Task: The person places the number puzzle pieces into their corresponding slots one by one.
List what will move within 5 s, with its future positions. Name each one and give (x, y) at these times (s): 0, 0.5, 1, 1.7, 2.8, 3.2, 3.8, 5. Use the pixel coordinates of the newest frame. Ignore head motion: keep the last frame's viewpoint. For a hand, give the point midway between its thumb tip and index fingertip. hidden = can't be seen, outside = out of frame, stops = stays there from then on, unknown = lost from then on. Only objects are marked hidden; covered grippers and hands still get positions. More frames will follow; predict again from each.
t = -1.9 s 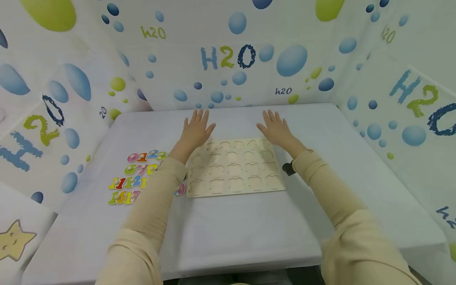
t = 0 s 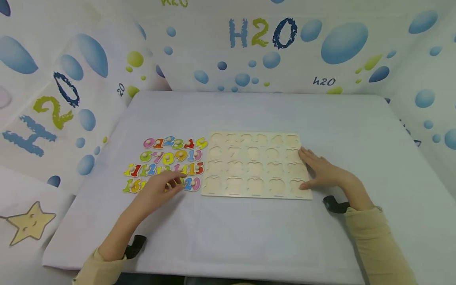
blue and pink number 20 piece: (192, 184) (192, 185) (194, 183) (296, 190) stops
yellow and green number 19 piece: (177, 185) (177, 185) (177, 185) (177, 185) (177, 185) (177, 185) (177, 185) (281, 188)
left hand: (180, 183) (188, 184) (191, 180) (292, 187) (298, 191) (255, 172) (171, 179) (278, 185)

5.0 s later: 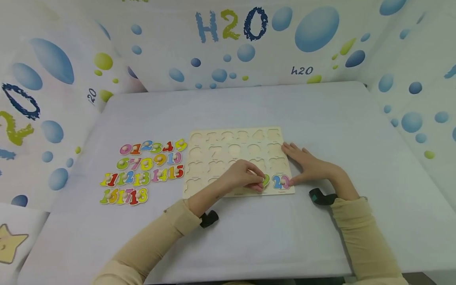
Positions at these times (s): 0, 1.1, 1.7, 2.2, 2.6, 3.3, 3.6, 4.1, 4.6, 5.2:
red and yellow number 18 piece: (139, 196) (139, 196) (139, 196) (139, 196) (139, 196) (138, 194) (140, 193) (207, 179) (238, 183) (238, 184)
left hand: (259, 179) (254, 181) (258, 181) (257, 181) (225, 166) (130, 191) (135, 191) (201, 178) (235, 182) (234, 180)

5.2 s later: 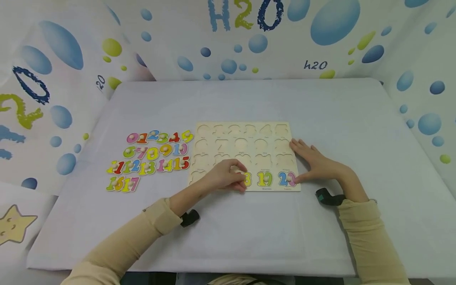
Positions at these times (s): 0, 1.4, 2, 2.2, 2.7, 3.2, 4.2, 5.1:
yellow and pink number 17 piece: (131, 184) (135, 183) (219, 180) stops
green and orange number 16 piece: (115, 184) (115, 184) (115, 184) (115, 184) (115, 184) (115, 184) (122, 184) (199, 180)
left hand: (241, 175) (134, 180) (214, 177) (218, 178) (220, 180) (183, 171) (117, 182) (195, 178)

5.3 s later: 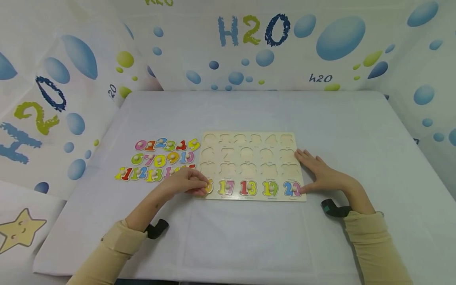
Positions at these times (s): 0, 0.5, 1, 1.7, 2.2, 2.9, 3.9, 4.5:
yellow and red number 15 piece: (190, 168) (190, 168) (190, 168) (190, 171) (236, 160) (295, 166) stops
left hand: (203, 185) (202, 186) (189, 171) (185, 168) (234, 158) (293, 165) (276, 154) (180, 162)

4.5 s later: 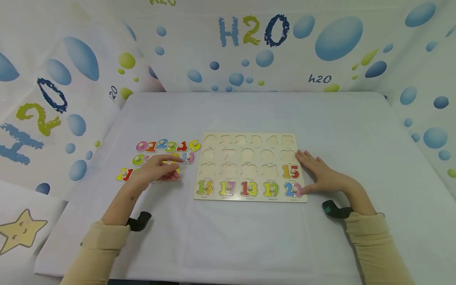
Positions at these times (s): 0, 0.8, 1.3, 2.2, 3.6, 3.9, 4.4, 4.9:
pink and yellow number 14 piece: (172, 174) (174, 173) (208, 160) (272, 172) stops
yellow and green number 13 piece: (155, 176) (155, 176) (155, 176) (155, 176) (155, 176) (155, 176) (157, 176) (205, 162)
left hand: (176, 165) (169, 170) (204, 158) (270, 171) (200, 156) (155, 166) (153, 174) (199, 160)

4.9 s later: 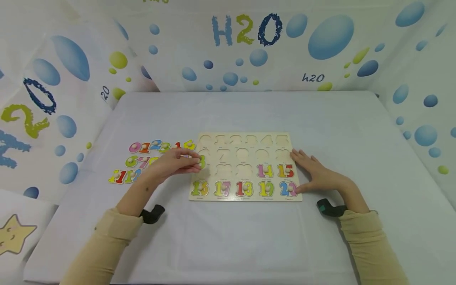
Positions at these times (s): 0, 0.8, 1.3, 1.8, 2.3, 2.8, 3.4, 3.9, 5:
yellow and green number 13 piece: (199, 162) (246, 170) stops
green and blue number 12 piece: (134, 176) (134, 176) (134, 176) (134, 175) (134, 175) (140, 172) (221, 166) (224, 170) (222, 171)
left hand: (194, 161) (241, 167) (241, 169) (186, 149) (131, 168) (136, 169) (217, 164) (221, 167) (170, 151)

